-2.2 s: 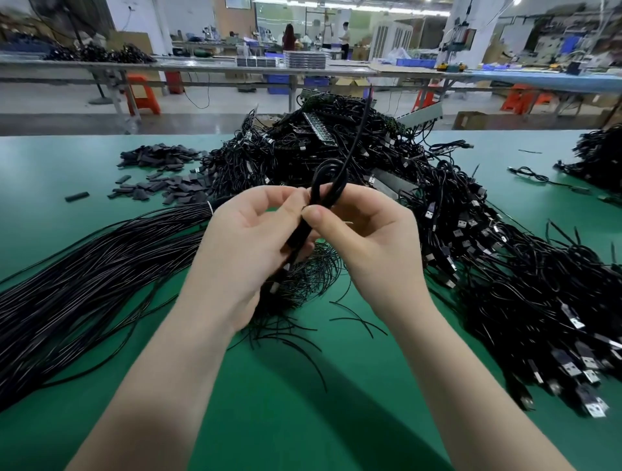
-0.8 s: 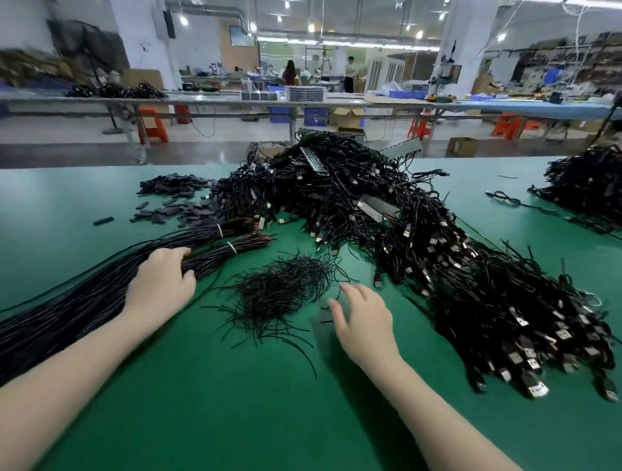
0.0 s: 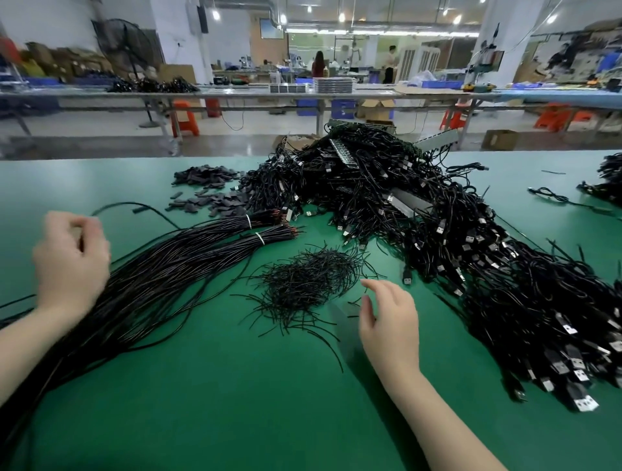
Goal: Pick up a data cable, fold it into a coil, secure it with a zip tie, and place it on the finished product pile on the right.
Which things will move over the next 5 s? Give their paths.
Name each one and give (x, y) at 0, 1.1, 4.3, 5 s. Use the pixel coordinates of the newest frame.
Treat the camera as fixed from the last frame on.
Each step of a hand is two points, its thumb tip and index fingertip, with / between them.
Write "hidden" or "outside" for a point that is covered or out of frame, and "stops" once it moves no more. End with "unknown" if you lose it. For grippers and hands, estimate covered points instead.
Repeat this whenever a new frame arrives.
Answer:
black USB cable: (97, 214) (288, 287) (312, 240) (305, 239)
left hand: (84, 215)/(86, 229) (140, 269)/(149, 263) (297, 174)/(359, 178) (322, 192)/(337, 228)
right hand: (362, 297)/(361, 280) (486, 319)/(516, 351) (325, 292)/(314, 323) (325, 277)/(348, 304)

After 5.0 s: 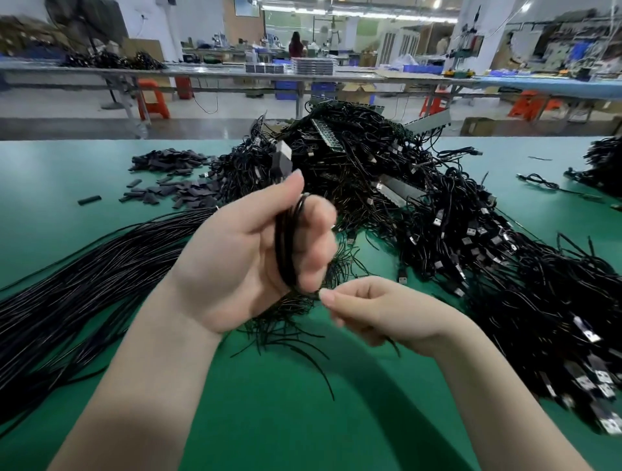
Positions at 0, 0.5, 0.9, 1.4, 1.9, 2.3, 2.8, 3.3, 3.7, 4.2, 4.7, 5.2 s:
black USB cable: (286, 243) (306, 235) (322, 247) (323, 258) (356, 277) (331, 336) (295, 260) (286, 209) (304, 213) (338, 232) (350, 261) (351, 215)
thin black twist tie: (371, 333) (371, 333) (371, 333) (371, 333) (371, 333) (371, 333) (371, 333) (350, 311) (358, 267) (345, 235) (350, 256) (358, 225)
left hand: (309, 176)/(335, 231) (298, 176)/(352, 189) (335, 192)/(348, 231) (324, 199)/(337, 250) (331, 272)/(356, 198) (329, 355)/(325, 310) (296, 253)/(286, 262) (286, 197)/(304, 210) (299, 210)/(316, 227) (343, 234)/(335, 264) (349, 250)/(342, 249) (348, 211)/(358, 245)
right hand: (313, 289)/(342, 322) (316, 242)/(321, 297) (299, 264)/(312, 278) (291, 260)/(288, 238) (338, 274)/(342, 294) (318, 323)/(321, 357) (377, 239)/(348, 267) (342, 305)/(351, 307) (359, 270)/(355, 260) (353, 230)/(349, 223) (347, 246)/(350, 248) (365, 222)/(369, 228)

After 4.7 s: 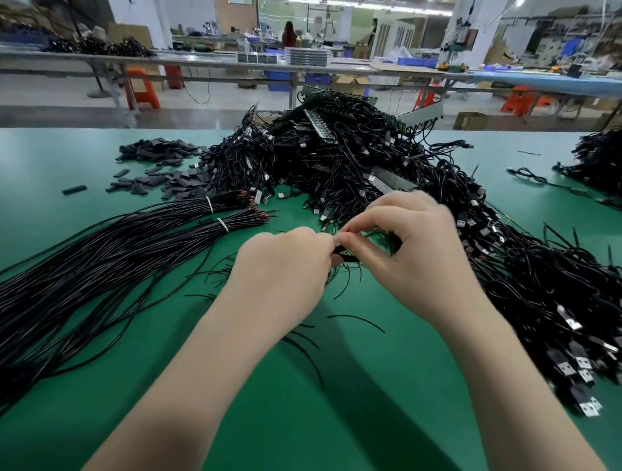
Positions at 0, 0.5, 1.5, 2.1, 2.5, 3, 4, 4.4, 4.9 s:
black USB cable: (340, 251) (340, 203) (334, 199) (330, 210) (324, 212) (315, 194) (328, 205) (312, 195) (327, 198)
thin black twist tie: (337, 243) (343, 205) (343, 204) (335, 215) (323, 219) (310, 193) (325, 209) (311, 194) (314, 200)
left hand: (339, 240)/(333, 240) (337, 200)/(347, 234) (330, 198)/(335, 199) (327, 218)/(329, 205) (341, 218)/(337, 215) (323, 194)/(327, 187) (332, 205)/(328, 210) (314, 197)/(321, 190) (327, 203)/(340, 186)
right hand: (336, 235)/(340, 238) (354, 211)/(358, 217) (334, 212)/(339, 214) (332, 220)/(340, 225) (344, 221)/(335, 222) (335, 201)/(330, 220) (346, 216)/(345, 208) (341, 199)/(336, 196) (336, 213)/(332, 215)

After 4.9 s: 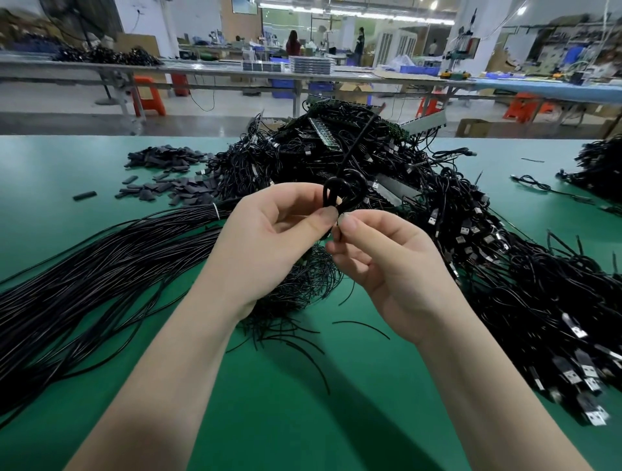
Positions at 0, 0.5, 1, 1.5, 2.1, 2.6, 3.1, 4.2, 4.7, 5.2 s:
black USB cable: (335, 207) (319, 207) (336, 208) (330, 221) (334, 210) (321, 213) (403, 244) hidden hidden hidden
black USB cable: hidden hidden hidden hidden hidden hidden hidden (9, 210) (146, 218) (345, 312)
thin black twist tie: (337, 218) (326, 209) (339, 219) (340, 215) (338, 219) (328, 213) (400, 237) hidden hidden hidden
left hand: (334, 211)/(348, 196) (331, 210)/(336, 213) (343, 219)/(347, 203) (342, 214)/(350, 226) (340, 218)/(342, 204) (325, 207)/(326, 211) (392, 269)/(414, 232) outside/(6, 214) outside/(18, 365) (136, 205)/(163, 213)
right hand: (345, 222)/(340, 223) (357, 213)/(353, 204) (348, 224)/(339, 216) (357, 218)/(349, 215) (347, 221)/(340, 222) (349, 216)/(345, 209) (392, 228)/(382, 234) (191, 276)/(205, 216) (292, 84)/(302, 80) (462, 414)/(477, 393)

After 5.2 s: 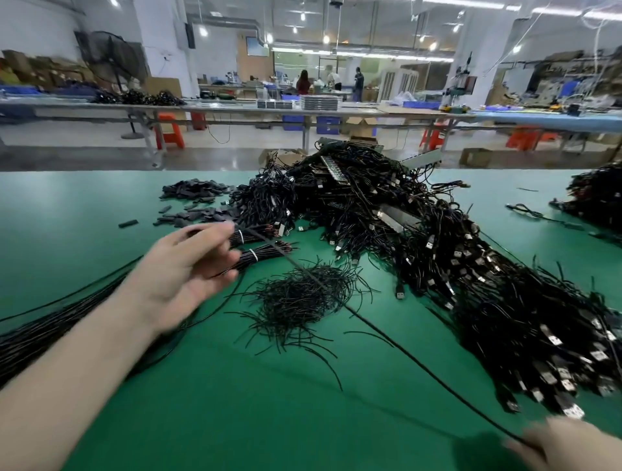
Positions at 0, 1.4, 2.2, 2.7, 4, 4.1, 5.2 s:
black USB cable: (355, 313) (340, 235) (310, 245) (317, 240) (342, 300) (345, 322) (325, 304)
left hand: (226, 235)/(229, 239) (349, 230)/(352, 259) (299, 194)/(342, 199) (317, 215)/(337, 225) (318, 268)/(311, 277) (340, 324)/(340, 277) (318, 305)/(317, 301)
right hand: (450, 399)/(468, 390) (353, 233)/(343, 253) (316, 270)/(311, 296) (342, 237)/(328, 262) (341, 308)/(334, 322) (345, 329)/(344, 340) (335, 315)/(334, 314)

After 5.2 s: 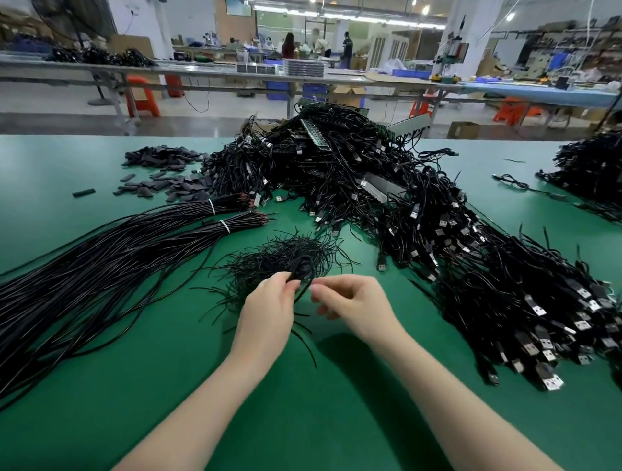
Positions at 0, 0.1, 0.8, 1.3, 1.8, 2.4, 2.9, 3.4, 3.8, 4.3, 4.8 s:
black USB cable: (299, 278) (302, 277) (290, 278) (295, 275) (304, 294) (346, 319) (292, 273) (291, 275) (294, 266) (302, 271) (293, 273)
thin black twist tie: hidden hidden (345, 307) (328, 295) (305, 292) (336, 313) (292, 282) (292, 282) (296, 274) (304, 267) (296, 270)
left hand: (292, 279)/(292, 274) (295, 282)/(298, 279) (289, 277)/(287, 304) (292, 277)/(293, 285) (302, 284)/(299, 292) (335, 318)/(322, 329) (280, 273)/(293, 295) (281, 272)/(287, 267) (287, 269)/(302, 266) (294, 262)/(309, 269) (291, 256)/(284, 283)
right hand: (310, 289)/(309, 287) (307, 284)/(307, 283) (345, 313)/(355, 307) (333, 290)/(330, 289) (310, 290)/(304, 289) (328, 310)/(343, 306) (297, 275)/(291, 283) (293, 288)/(289, 280) (300, 278)/(296, 276) (308, 267)/(305, 272) (295, 271)/(295, 281)

